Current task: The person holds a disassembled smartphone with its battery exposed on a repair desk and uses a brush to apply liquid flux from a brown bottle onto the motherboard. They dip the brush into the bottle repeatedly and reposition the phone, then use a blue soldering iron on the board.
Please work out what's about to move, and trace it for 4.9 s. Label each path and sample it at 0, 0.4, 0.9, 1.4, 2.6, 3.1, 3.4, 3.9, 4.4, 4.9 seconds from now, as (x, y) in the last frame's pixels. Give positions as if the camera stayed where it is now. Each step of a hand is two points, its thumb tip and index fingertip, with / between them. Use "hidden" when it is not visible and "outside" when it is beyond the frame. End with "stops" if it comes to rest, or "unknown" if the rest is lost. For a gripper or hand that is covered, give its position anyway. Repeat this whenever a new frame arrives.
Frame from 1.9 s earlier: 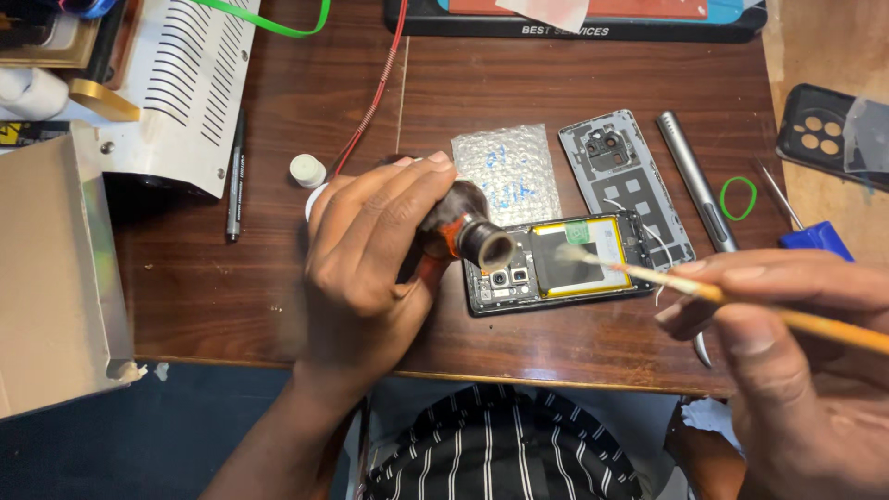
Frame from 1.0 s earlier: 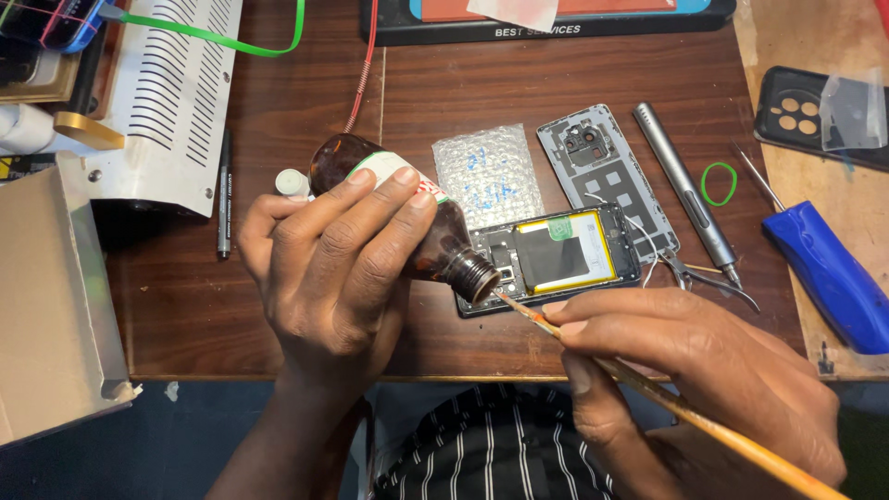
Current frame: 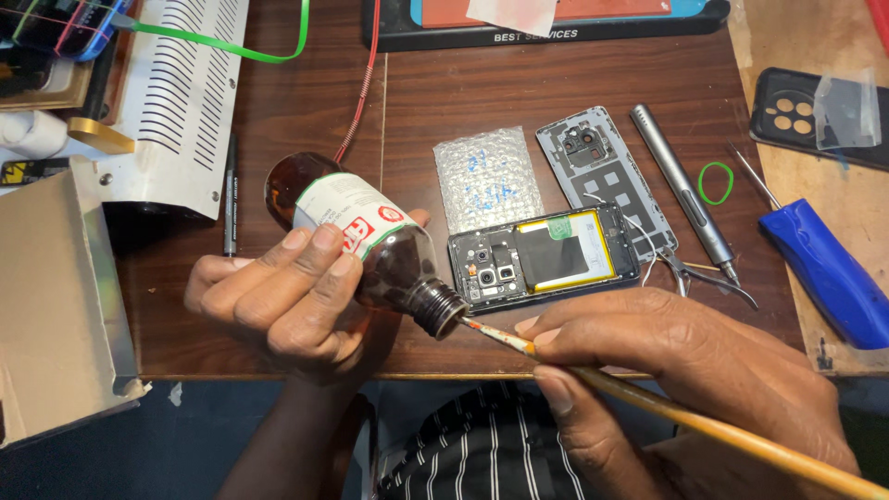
brown bottle: (354, 233) (359, 234) (388, 246) (384, 217) (383, 187) stops
orange-handled paintbrush: (688, 418) (676, 381) (686, 246) (709, 306) (776, 329) (774, 302) (790, 292) (800, 289) (705, 309) (713, 298)
left hand: (408, 245)/(354, 267) (411, 250)/(358, 258) (447, 260)/(361, 222) (442, 249)/(337, 197) (486, 314)/(455, 239) stops
right hand: (545, 365)/(553, 336) (537, 341)/(547, 323) (647, 240)/(624, 235) (684, 299)/(671, 309) (731, 319)/(729, 311) (719, 296)/(719, 291) (753, 286)/(751, 284) (755, 280)/(753, 278) (657, 308)/(654, 292) (668, 300)/(662, 286)

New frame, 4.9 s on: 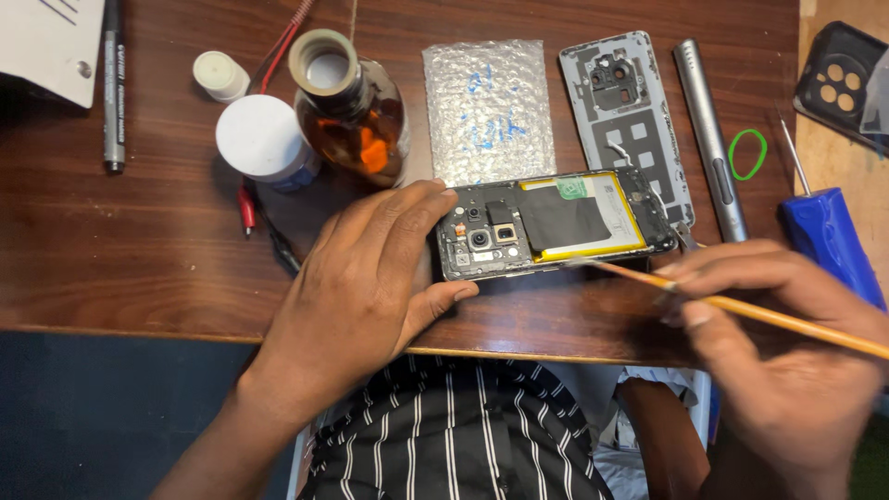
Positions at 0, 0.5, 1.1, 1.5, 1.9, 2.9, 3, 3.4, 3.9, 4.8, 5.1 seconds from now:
orange-handled paintbrush: (750, 310) (730, 283) (696, 275) (682, 286) (684, 280) (677, 246) (683, 247) (700, 258) (676, 271) (645, 240) (639, 247)
opened smartphone with exposed battery: (553, 222) (554, 219) (554, 214) (556, 213) (558, 211) (557, 207) (558, 208) (559, 207) (560, 207) (558, 198) (558, 196)
left hand: (469, 296)/(439, 191) (472, 290)/(441, 187) (477, 286)/(442, 180) (479, 290)/(444, 178) (480, 286)/(444, 174) (482, 283)/(444, 169) (484, 285)/(445, 170) (482, 285)/(447, 167) (484, 285)/(446, 167) (475, 283)/(447, 158) (470, 282)/(445, 151)
right hand: (691, 302)/(688, 285) (659, 272)/(657, 259) (625, 272)/(622, 256) (600, 285)/(600, 271) (606, 282)/(599, 267) (605, 250)/(601, 239) (602, 255)/(599, 245) (625, 259)/(620, 247) (578, 273)/(577, 257) (532, 239)/(538, 221) (520, 240)/(527, 217)

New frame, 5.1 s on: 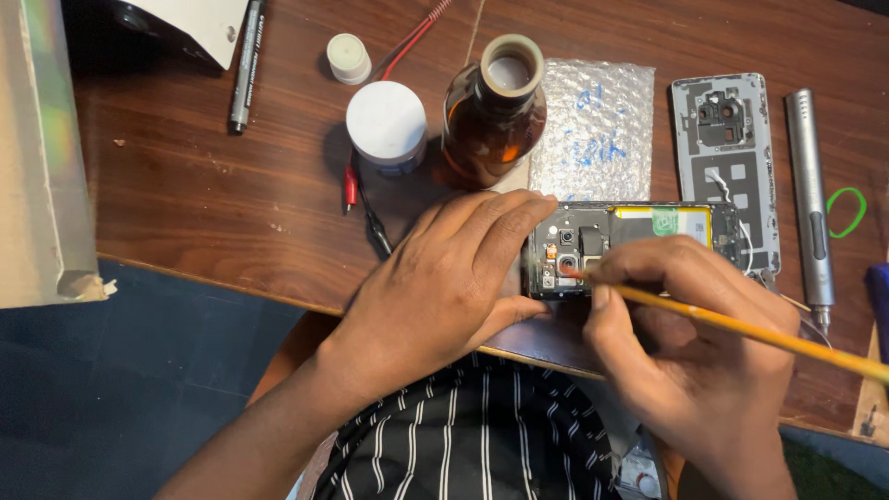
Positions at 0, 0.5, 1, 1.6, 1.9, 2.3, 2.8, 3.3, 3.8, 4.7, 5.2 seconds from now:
brown bottle: (493, 122) (493, 122) (493, 122) (493, 122) (495, 126) (519, 140) (504, 119) (492, 135) (510, 148) (510, 159) (498, 104)
orange-handled paintbrush: (729, 324) (710, 308) (713, 289) (756, 278) (807, 309) (843, 327) (871, 391) (885, 411) outside outside (765, 339)
left hand: (542, 318)/(546, 196) (540, 315)/(541, 183) (536, 309)/(538, 174) (473, 206)/(461, 158) (548, 186)/(495, 24) (530, 152)/(571, 83) (521, 114)/(558, 89) (488, 127)/(564, 79) (507, 148)/(584, 108) (510, 160)/(577, 127) (526, 136)/outside
right hand: (606, 291)/(617, 272) (603, 268)/(615, 255) (598, 247)/(612, 233) (667, 232)/(682, 227) (744, 272)/(745, 265) (802, 311)/(812, 300) (833, 364)/(850, 348) (812, 361)/(833, 340) (737, 321)/(755, 296) (718, 279)/(706, 271) (695, 286)/(706, 272)

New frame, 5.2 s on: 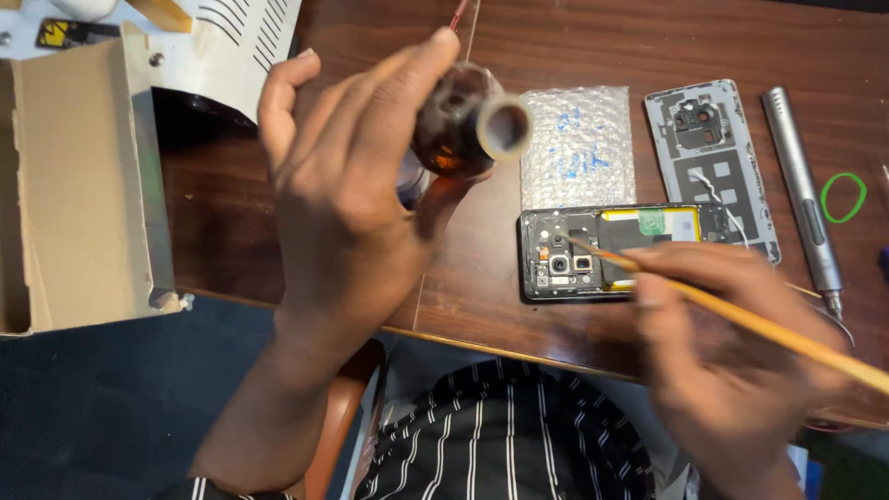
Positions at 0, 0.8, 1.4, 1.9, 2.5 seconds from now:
brown bottle: (456, 125) (403, 153) (408, 162) (411, 166) (431, 189)
orange-handled paintbrush: (729, 311) (662, 289) (662, 256) (661, 309) (659, 258)
left hand: (484, 148)/(443, 42) (477, 209)/(370, 84) (479, 213)/(376, 91) (477, 221)/(377, 99) (496, 244)/(412, 119)
right hand: (660, 267)/(669, 254) (568, 255)/(577, 243) (563, 232)/(570, 218) (564, 276)/(570, 264) (557, 254)/(570, 242)

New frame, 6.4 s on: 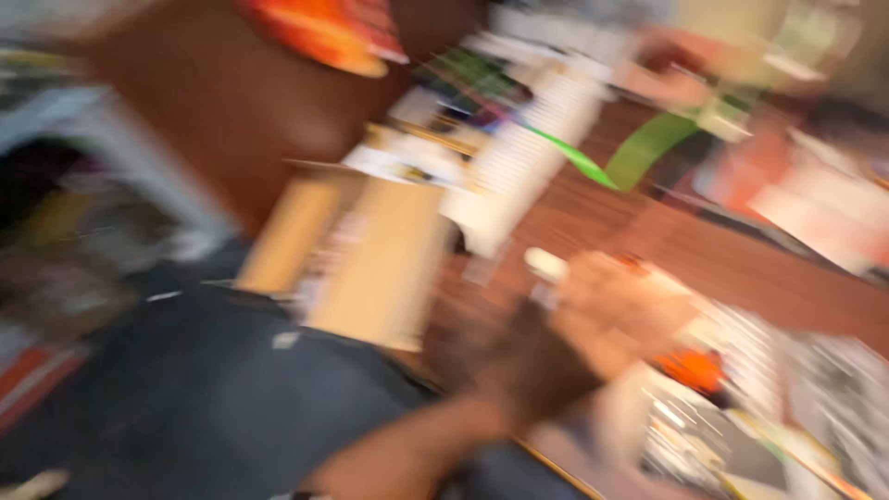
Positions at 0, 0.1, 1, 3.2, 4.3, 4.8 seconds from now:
brown bottle: (667, 333) (667, 333) (659, 319) (649, 303) (647, 310) (647, 310)
orange-handled paintbrush: (792, 475) outside outside outside outside outside
opened smartphone with exposed battery: (722, 444) (722, 444) (722, 444) (722, 444) (769, 472) (770, 476)
left hand: (641, 336)/(690, 306) (645, 340)/(697, 312) (673, 341)/(681, 311) (657, 352)/(636, 269) (675, 483)/(670, 378) (676, 489)/(669, 385)
right hand: (816, 451)/(818, 439) (861, 492)/(862, 477) outside outside (784, 467)/(789, 458) (803, 474)/(815, 464)

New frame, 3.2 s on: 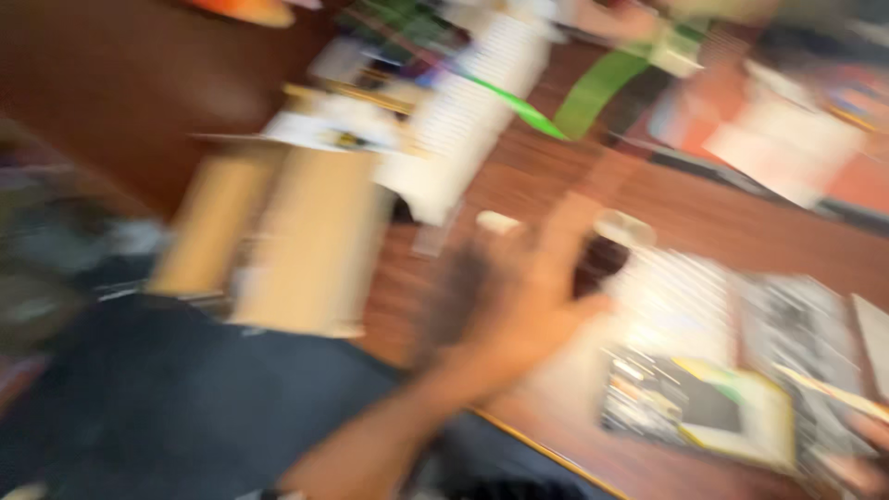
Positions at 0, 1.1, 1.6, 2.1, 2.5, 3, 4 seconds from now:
orange-handled paintbrush: (861, 403) (797, 462) (813, 465) (865, 475) outside outside outside
opened smartphone with exposed battery: (702, 407) (717, 417) (719, 420) (712, 419) (700, 419) (692, 419) (685, 418)
left hand: (608, 307)/(582, 223) (626, 437)/(617, 335) (627, 443)/(616, 342) (621, 438)/(613, 341) (623, 440)/(613, 340) (621, 442)/(608, 346) (626, 452)/(612, 347)
right hand: outside/(875, 415) (728, 412)/(734, 402) (746, 417)/(757, 405) (792, 428)/(802, 420) (862, 432)/(874, 427) outside outside

